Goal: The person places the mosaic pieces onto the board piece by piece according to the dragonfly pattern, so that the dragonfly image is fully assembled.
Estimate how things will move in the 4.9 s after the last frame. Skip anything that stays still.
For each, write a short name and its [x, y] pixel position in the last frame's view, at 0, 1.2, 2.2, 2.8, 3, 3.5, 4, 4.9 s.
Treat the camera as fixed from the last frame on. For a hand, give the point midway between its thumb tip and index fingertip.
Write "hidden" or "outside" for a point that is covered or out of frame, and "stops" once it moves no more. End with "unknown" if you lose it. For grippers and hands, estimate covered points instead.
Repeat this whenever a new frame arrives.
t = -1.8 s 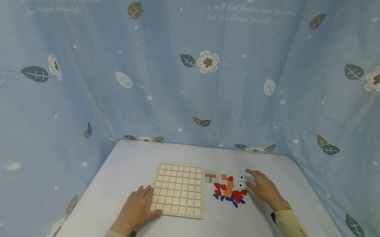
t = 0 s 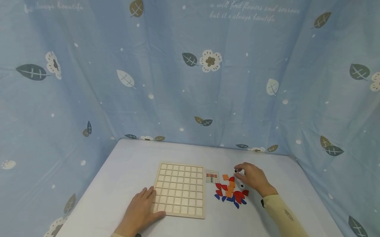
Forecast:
white square eye tile: [236, 170] [195, 167] [175, 170] stops
right hand: [235, 174] [192, 169] [172, 173] [172, 174] [172, 174] [172, 174] [179, 171] [221, 175]

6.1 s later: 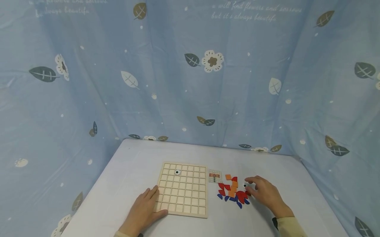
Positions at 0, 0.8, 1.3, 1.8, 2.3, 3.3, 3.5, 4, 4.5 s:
white square eye tile: [245, 186] [245, 185] [245, 185] [245, 185] [245, 185] [245, 184] [245, 185] [240, 181] [222, 173]
right hand: [246, 188] [244, 190] [244, 189] [244, 189] [244, 189] [245, 189] [245, 190] [239, 184] [221, 177]

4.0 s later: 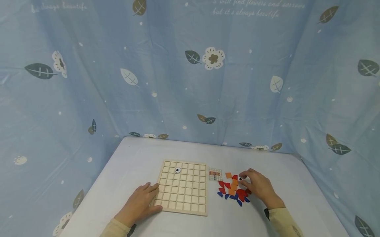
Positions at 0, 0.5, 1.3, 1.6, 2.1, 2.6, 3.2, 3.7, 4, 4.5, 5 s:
white square eye tile: [240, 179] [223, 172] [197, 168] [191, 166] [185, 168] [184, 169] stops
right hand: [239, 183] [221, 175] [195, 171] [190, 169] [183, 170] [181, 172] [181, 173] [182, 173] [183, 173] [194, 172] [224, 175]

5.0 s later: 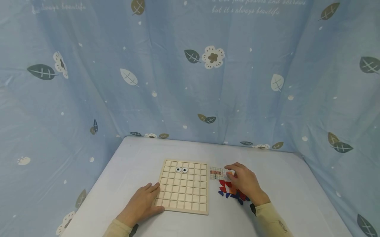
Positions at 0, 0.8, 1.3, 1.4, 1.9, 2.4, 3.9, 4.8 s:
red quarter-circle tile: [236, 176] [236, 177] [238, 175] [238, 175] [238, 175] [239, 175] [193, 171] [179, 175]
right hand: [225, 174] [238, 181] [239, 180] [239, 180] [239, 180] [240, 180] [193, 173] [176, 178]

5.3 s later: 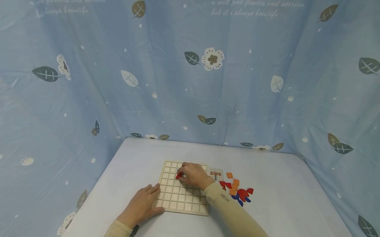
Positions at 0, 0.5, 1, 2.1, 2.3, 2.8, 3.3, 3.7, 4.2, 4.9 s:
right hand: [176, 179] [176, 179] [175, 179] [182, 180] [189, 183] [218, 187] [240, 187] [250, 190] [252, 195] [251, 200]

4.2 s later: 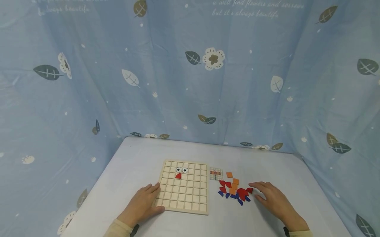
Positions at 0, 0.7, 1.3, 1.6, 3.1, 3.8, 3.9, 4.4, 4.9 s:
red quarter-circle tile: [250, 190] [250, 191] [250, 191] [250, 192] [225, 178] [198, 171] [195, 170] [187, 172] [185, 174]
right hand: [252, 194] [251, 199] [250, 195] [251, 198] [223, 181] [195, 174] [192, 173] [182, 175] [180, 177]

